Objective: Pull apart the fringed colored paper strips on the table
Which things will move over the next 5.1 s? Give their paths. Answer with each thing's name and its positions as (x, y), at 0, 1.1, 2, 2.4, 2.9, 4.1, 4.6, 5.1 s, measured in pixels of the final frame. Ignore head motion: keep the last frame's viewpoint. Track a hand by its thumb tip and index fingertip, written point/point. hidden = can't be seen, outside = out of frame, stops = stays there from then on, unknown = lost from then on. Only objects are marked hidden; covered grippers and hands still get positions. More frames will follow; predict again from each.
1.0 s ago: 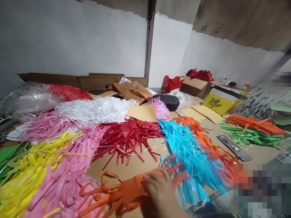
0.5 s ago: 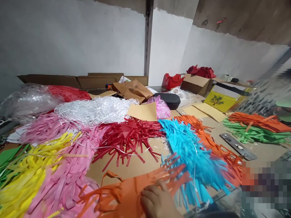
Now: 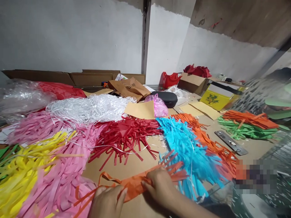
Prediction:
orange fringed paper sheet: (134, 185) (135, 182) (135, 181) (135, 180) (135, 182) (133, 178) stops
left hand: (122, 187)/(122, 197) (128, 197)/(129, 191) (130, 191)/(130, 189) (130, 186)/(130, 188) (121, 190)/(128, 191) (126, 182)/(129, 183) (122, 181)/(123, 184) (127, 183)/(132, 182)
right hand: (146, 181)/(150, 186) (149, 183)/(149, 186) (145, 184)/(144, 180) (142, 178)/(144, 178) (145, 184)/(146, 182) (139, 178)/(139, 174) (146, 171)/(147, 171) (142, 173)/(143, 174)

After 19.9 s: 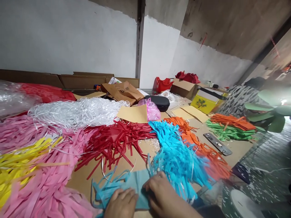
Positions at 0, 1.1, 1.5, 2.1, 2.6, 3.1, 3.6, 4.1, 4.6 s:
blue fringed paper sheet: (136, 187) (135, 179) (138, 177) (137, 176) (136, 177) (135, 174) (136, 175) (138, 173) (133, 185)
right hand: (149, 199)/(143, 193) (146, 170)/(147, 168) (146, 185)/(144, 181) (147, 179)/(147, 179) (147, 181)/(150, 183) (147, 170)/(149, 171) (147, 173)/(147, 170) (146, 171)/(143, 169) (145, 184)/(147, 182)

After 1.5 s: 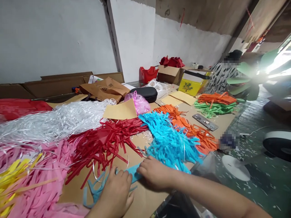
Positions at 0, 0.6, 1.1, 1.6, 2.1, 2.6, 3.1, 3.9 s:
blue fringed paper sheet: (134, 173) (133, 172) (133, 173) (131, 170) (132, 172) (134, 169) (130, 182) (130, 180)
left hand: (130, 186)/(130, 182) (125, 180)/(127, 179) (128, 182)/(126, 182) (123, 172)/(122, 180) (122, 172)/(126, 173) (128, 173)/(127, 174) (116, 192)/(121, 193) (123, 190)/(127, 189)
right hand: (143, 178)/(140, 175) (143, 172)/(143, 172) (143, 174)/(146, 176) (142, 164)/(145, 164) (143, 167)/(142, 164) (141, 165)/(138, 164) (143, 177)/(144, 175) (138, 174)/(139, 175)

